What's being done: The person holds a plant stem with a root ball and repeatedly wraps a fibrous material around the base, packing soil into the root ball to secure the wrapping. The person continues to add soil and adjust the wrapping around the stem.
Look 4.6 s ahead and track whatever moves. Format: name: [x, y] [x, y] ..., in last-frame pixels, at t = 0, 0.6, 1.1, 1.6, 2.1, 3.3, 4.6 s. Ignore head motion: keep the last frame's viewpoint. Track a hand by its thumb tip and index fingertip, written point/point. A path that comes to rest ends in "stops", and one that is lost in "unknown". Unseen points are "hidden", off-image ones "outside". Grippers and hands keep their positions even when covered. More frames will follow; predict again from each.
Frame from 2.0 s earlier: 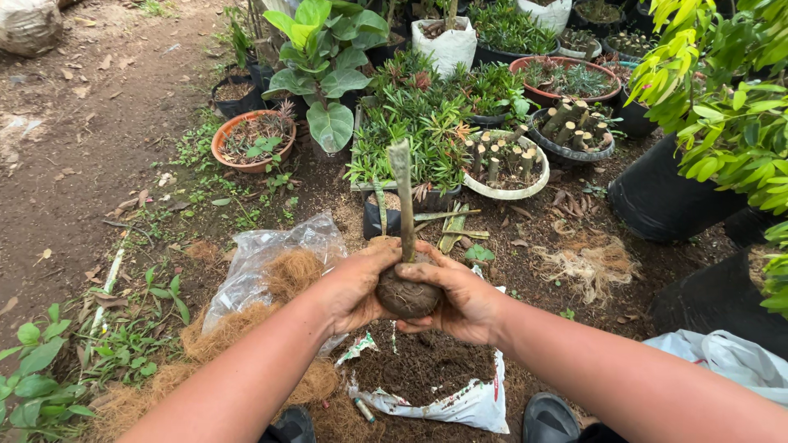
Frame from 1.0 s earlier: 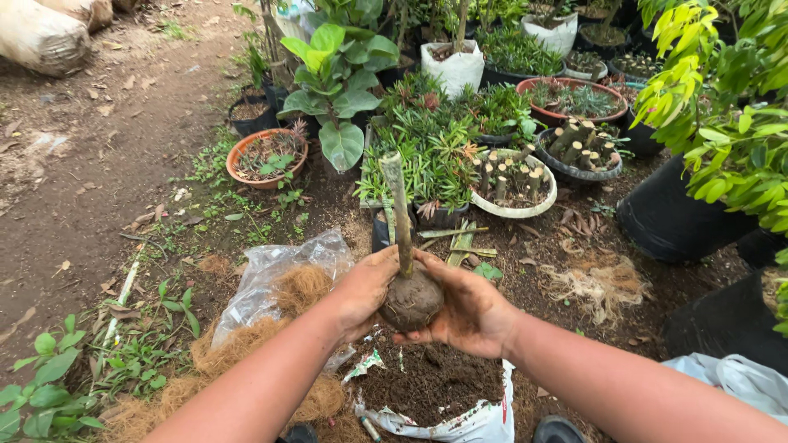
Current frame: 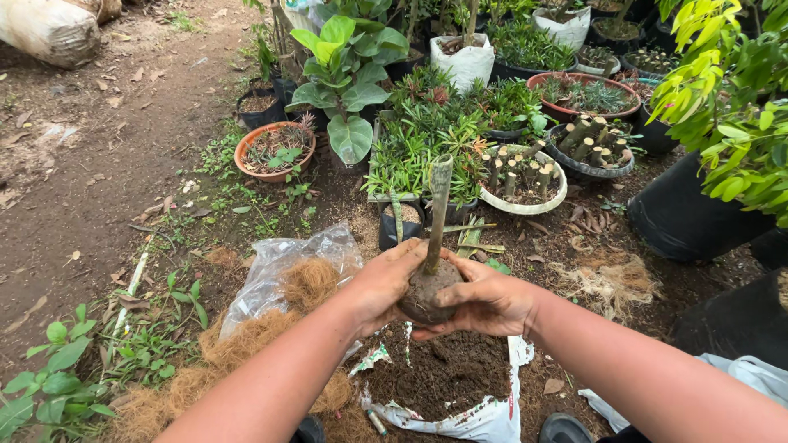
plant stem with round soil ball: [430, 288] [430, 290] [424, 283] [421, 260] [429, 248] [419, 248] [426, 263]
left hand: [421, 246]/[439, 252] [421, 297]/[447, 260] [431, 319]/[448, 255] [443, 288]/[427, 237] [433, 294]/[404, 195] [447, 279]/[409, 235] [454, 305]/[407, 213]
right hand: [441, 295]/[416, 250] [454, 297]/[413, 254] [443, 267]/[418, 252] [429, 260]/[419, 243] [459, 224]/[427, 220] [428, 262]/[423, 231] [429, 263]/[412, 241]

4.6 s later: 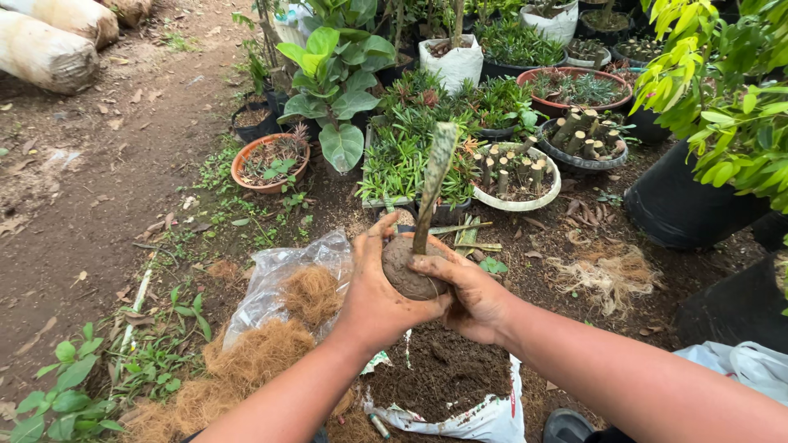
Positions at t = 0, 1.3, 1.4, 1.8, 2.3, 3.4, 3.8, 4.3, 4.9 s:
plant stem with round soil ball: [415, 261] [415, 256] [420, 256] [413, 250] [408, 265] [421, 246] [416, 246] [404, 248] [369, 261]
left hand: [445, 301]/[393, 213] [441, 294]/[428, 236] [446, 294]/[422, 234] [443, 286]/[396, 223] [373, 224]/[411, 241] [388, 217]/[411, 234] [386, 215]/[410, 243] [423, 266]/[401, 245] [388, 279]/[363, 248]
right hand: [418, 261]/[401, 240] [428, 255]/[406, 239] [421, 244]/[408, 237] [415, 271]/[407, 239] [422, 238]/[400, 241] [441, 219]/[416, 226] [439, 224]/[419, 237] [444, 224]/[417, 239] [438, 328]/[442, 323]

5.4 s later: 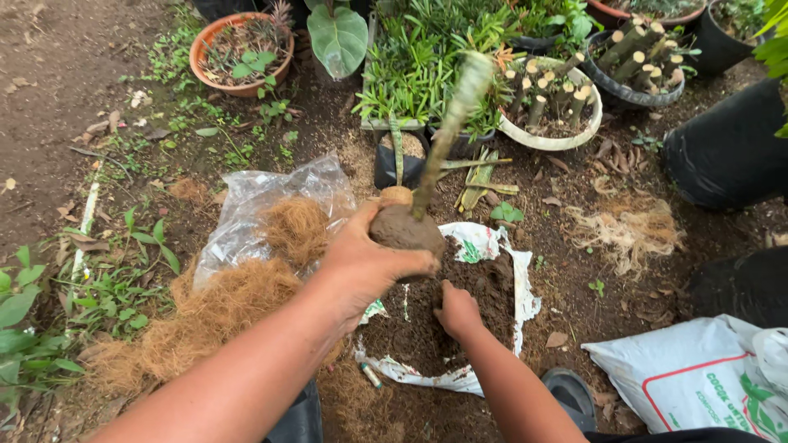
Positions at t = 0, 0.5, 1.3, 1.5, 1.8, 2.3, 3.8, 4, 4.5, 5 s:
plant stem with round soil ball: [409, 229] [405, 222] [421, 213] [430, 212] [443, 224] [449, 255] [432, 288] [425, 296] [427, 264] [443, 280]
small clump of wet soil: hidden [453, 275] [532, 216] [520, 224] [506, 212] [485, 247] [540, 261] [545, 249] hidden hidden
left hand: [432, 265]/[405, 210] [424, 257]/[402, 197] [420, 229]/[421, 187] [423, 217]/[428, 187] [433, 238]/[439, 195] [462, 256]/[440, 208] [423, 287]/[449, 259] [419, 299]/[451, 254] [431, 257]/[436, 223] [446, 261]/[441, 226]
right hand: [437, 312]/[444, 286] [452, 282]/[451, 271] [532, 216]/[516, 202] [525, 229]/[501, 200] [518, 229]/[511, 193] [496, 270]/[482, 235] [546, 231]/[528, 239] [531, 216]/[523, 231] [492, 280]/[477, 239] [476, 303]/[468, 261]

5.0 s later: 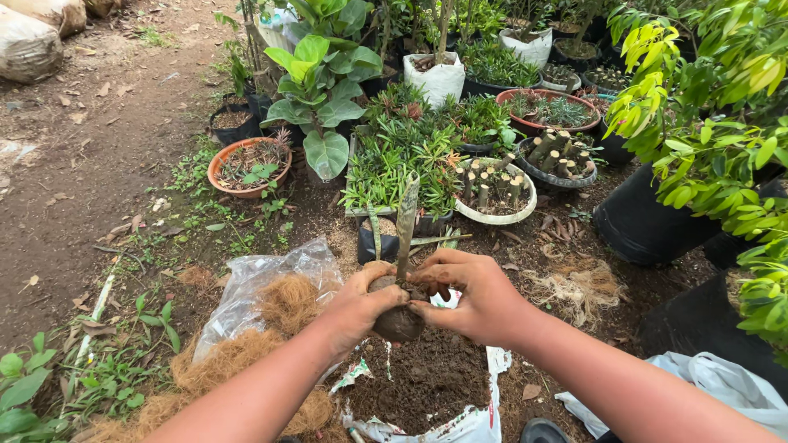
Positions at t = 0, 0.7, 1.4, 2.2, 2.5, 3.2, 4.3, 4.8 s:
plant stem with round soil ball: [399, 304] [403, 325] [404, 302] [411, 299] [412, 298] [412, 292] [409, 297] [408, 309]
left hand: [401, 291]/[399, 270] [405, 318]/[420, 283] [412, 283]/[419, 270] [405, 283]/[419, 268] [405, 290]/[422, 265] [412, 286]/[419, 264] [423, 315]/[415, 260] [410, 309]/[415, 269]
right hand: [420, 313]/[412, 283] [427, 321]/[422, 310] [417, 272]/[411, 267] [427, 269]/[398, 262] [434, 270]/[406, 266] [429, 282]/[401, 256] [424, 260]/[405, 242] [421, 276]/[395, 279]

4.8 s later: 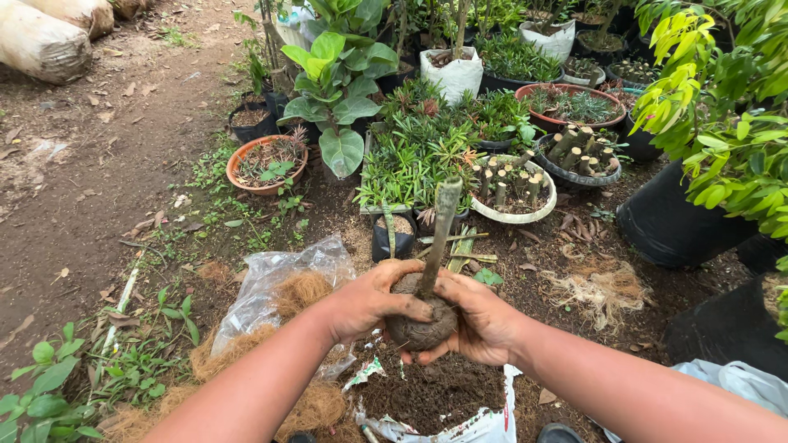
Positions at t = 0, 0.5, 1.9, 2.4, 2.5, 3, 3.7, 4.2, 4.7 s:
plant stem with round soil ball: [422, 309] [424, 308] [425, 292] [430, 272] [433, 272] [435, 278] [414, 302] [392, 319] [393, 304]
left hand: [424, 309]/[430, 268] [411, 286]/[440, 264] [422, 252]/[437, 254] [413, 246]/[420, 246] [419, 243]/[424, 237] [421, 256]/[420, 240] [423, 343]/[408, 288] [407, 350]/[371, 283] [410, 340]/[375, 278]
right hand: [436, 275]/[408, 278] [442, 279]/[412, 259] [419, 286]/[411, 261] [450, 244]/[426, 240] [447, 245]/[425, 233] [446, 252]/[424, 233] [439, 275]/[435, 297] [449, 342]/[441, 327] [437, 347]/[437, 326]

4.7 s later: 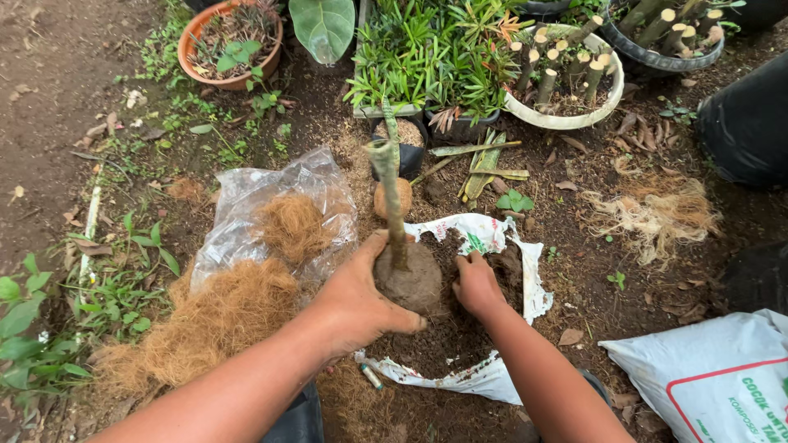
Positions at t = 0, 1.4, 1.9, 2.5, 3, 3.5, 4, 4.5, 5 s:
plant stem with round soil ball: [405, 271] [455, 287] [456, 292] [454, 287] [452, 276] [461, 300] [457, 278] [448, 295] [479, 244]
left hand: [425, 325]/[382, 231] [457, 297]/[472, 237] [452, 290]/[474, 243] [449, 296]/[468, 238] [457, 313]/[467, 234] [449, 302]/[482, 241] [439, 249]/[463, 233] [444, 237]/[460, 224] [468, 237]/[470, 221]
right hand: [456, 284]/[457, 261] [483, 279]/[468, 208] [487, 274]/[442, 233] [474, 316]/[434, 246] [468, 274]/[454, 215] [488, 267]/[445, 241] [494, 227]/[443, 237] [468, 305]/[440, 235] [484, 215]/[467, 205]

